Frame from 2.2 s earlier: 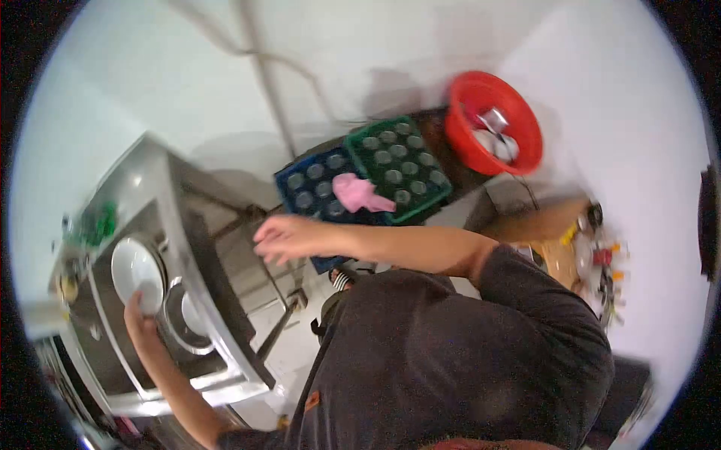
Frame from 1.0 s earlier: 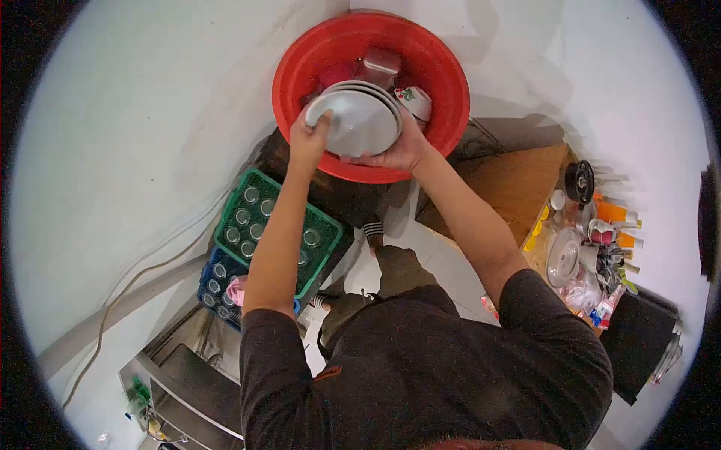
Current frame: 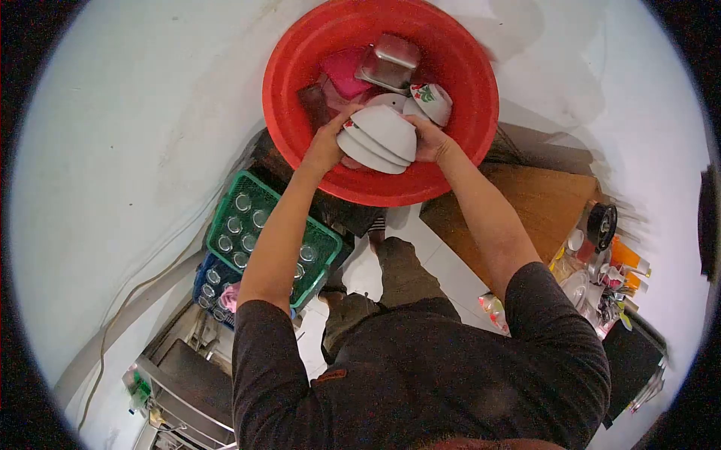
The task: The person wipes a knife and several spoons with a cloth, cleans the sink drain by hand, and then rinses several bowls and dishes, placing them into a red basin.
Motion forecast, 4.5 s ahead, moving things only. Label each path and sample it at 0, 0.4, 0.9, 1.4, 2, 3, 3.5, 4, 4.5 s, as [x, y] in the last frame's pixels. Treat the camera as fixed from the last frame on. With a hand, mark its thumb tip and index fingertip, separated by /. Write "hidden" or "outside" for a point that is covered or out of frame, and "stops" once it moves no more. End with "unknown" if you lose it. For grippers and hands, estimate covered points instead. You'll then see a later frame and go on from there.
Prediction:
stack of three white patterned bowls: [377, 138] [378, 141] [369, 143] [360, 139] [355, 135] [355, 134] [352, 138] [349, 142] [349, 149]
left hand: [354, 136]/[361, 106] [351, 141]/[360, 103] [335, 120]/[346, 114] [326, 115]/[337, 119] [320, 116]/[331, 123] [328, 81]/[297, 73] [321, 94]/[293, 88] [323, 101]/[305, 100] [255, 254]/[257, 247]
right hand: [400, 113]/[383, 120] [405, 119]/[389, 123] [388, 123]/[378, 124] [354, 127]/[375, 114] [342, 136]/[375, 111] [329, 135]/[361, 108] [329, 129]/[356, 105] [334, 118]/[353, 104] [361, 145]/[360, 128]

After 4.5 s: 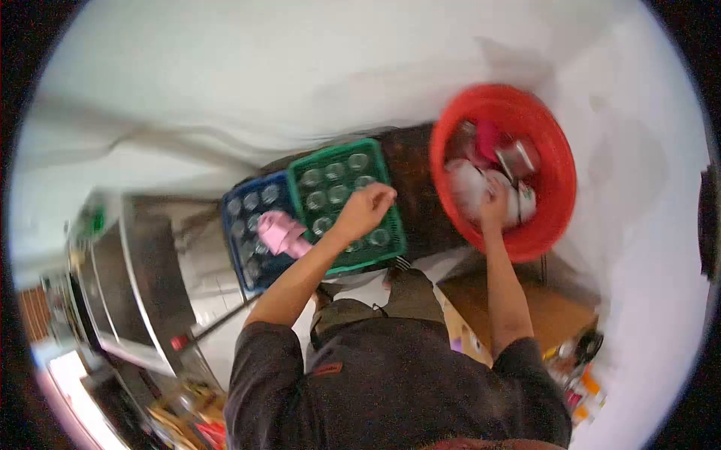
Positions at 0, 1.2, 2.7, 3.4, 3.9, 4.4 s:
stack of two white patterned bowls: hidden [167, 289] [75, 313] [93, 283] [371, 251] [514, 232]
left hand: [392, 197]/[392, 194] [164, 300]/[166, 301] [74, 319]/[69, 317] [84, 295]/[81, 288] [328, 250]/[346, 232] [500, 230]/[520, 222]
right hand: [487, 191]/[493, 181] [287, 288]/[284, 276] [266, 286]/[267, 280] [187, 310]/[195, 310] [407, 235]/[370, 255] [520, 207]/[507, 206]

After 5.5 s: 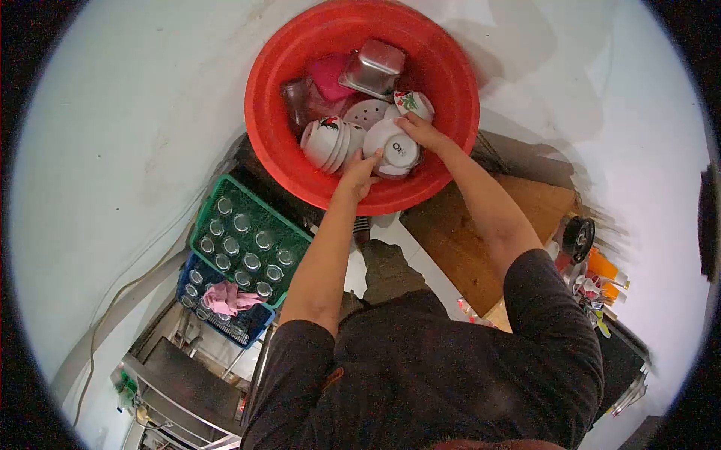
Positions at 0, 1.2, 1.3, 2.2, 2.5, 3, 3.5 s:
stack of two white patterned bowls: [391, 147] [399, 141] [398, 141] [395, 150] [394, 152] [391, 154] [364, 224]
left hand: [382, 147]/[369, 147] [371, 133]/[387, 129] [371, 133]/[386, 129] [373, 147]/[381, 141] [372, 149]/[381, 148] [278, 282]/[289, 276] [249, 380]/[252, 375]
right hand: [394, 120]/[399, 117] [396, 124]/[407, 113] [395, 125]/[406, 112] [386, 140]/[392, 123] [386, 147]/[389, 127] [380, 145]/[381, 119] [317, 196]/[326, 167]

